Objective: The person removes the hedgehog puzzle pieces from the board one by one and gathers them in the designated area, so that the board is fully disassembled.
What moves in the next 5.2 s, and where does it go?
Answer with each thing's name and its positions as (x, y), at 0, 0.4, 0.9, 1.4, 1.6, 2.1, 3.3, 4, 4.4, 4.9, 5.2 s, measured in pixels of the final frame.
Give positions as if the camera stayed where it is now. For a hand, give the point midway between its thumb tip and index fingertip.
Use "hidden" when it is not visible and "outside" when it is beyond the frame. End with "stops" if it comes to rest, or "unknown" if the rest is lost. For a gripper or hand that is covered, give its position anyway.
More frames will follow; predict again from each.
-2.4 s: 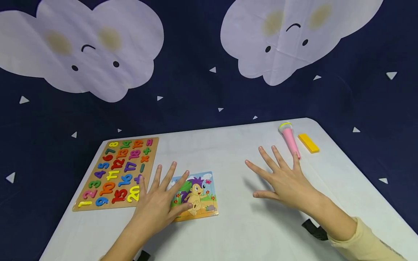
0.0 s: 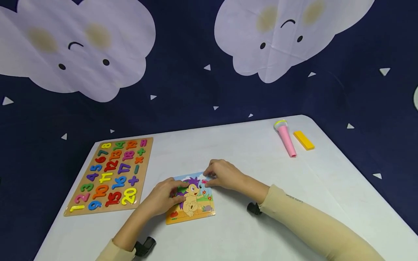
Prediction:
white and blue puzzle piece with pink butterfly: (203, 181) (203, 181) (203, 181) (203, 181) (203, 181) (203, 181) (203, 179) (219, 173) (238, 170) (261, 166) (270, 166)
right hand: (204, 182) (205, 182) (205, 182) (206, 182) (206, 182) (203, 181) (201, 183) (221, 173) (240, 171) (263, 168) (273, 168)

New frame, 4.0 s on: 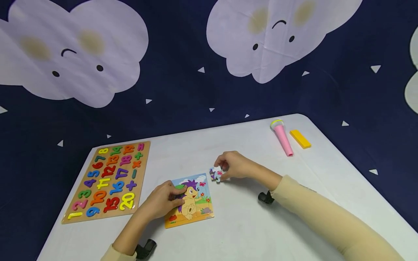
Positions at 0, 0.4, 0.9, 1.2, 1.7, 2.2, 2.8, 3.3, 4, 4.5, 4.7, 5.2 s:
white and blue puzzle piece with pink butterfly: (216, 174) (235, 171) (258, 166) (267, 165) stops
right hand: (219, 175) (237, 171) (260, 168) (270, 167) (272, 167) (271, 166) (260, 161) (228, 170) (195, 184) (191, 187) stops

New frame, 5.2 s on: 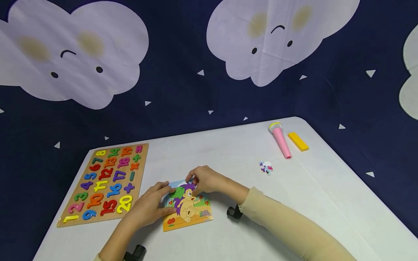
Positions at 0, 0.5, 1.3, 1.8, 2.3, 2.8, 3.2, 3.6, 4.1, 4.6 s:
purple and green puzzle piece: (187, 187) (187, 187) (187, 187) (186, 186) (186, 186) (187, 187) (187, 186) (190, 184) (201, 179) (220, 172)
right hand: (189, 190) (189, 190) (189, 190) (188, 190) (188, 189) (188, 189) (188, 189) (191, 187) (203, 181) (224, 174)

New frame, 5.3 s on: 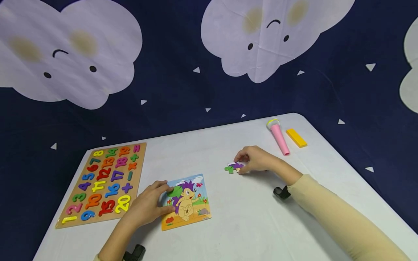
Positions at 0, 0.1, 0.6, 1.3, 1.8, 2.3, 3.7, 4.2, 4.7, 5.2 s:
right hand: (238, 169) (238, 169) (240, 169) (242, 169) (243, 169) (240, 168) (177, 193) (173, 191) stops

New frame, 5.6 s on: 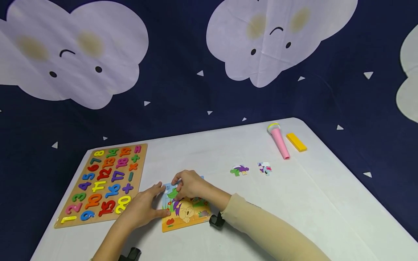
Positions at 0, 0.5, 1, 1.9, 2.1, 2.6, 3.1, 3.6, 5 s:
light blue and green puzzle piece: (172, 191) (172, 191) (172, 190) (181, 184) (188, 181) (205, 172) (214, 172) stops
right hand: (174, 194) (174, 194) (174, 193) (184, 186) (191, 182) (208, 174) (217, 173) stops

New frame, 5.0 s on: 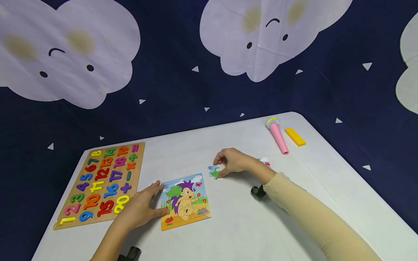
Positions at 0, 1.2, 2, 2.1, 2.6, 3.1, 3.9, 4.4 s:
left hand: (168, 199) (183, 206) stops
right hand: (217, 172) (196, 197) stops

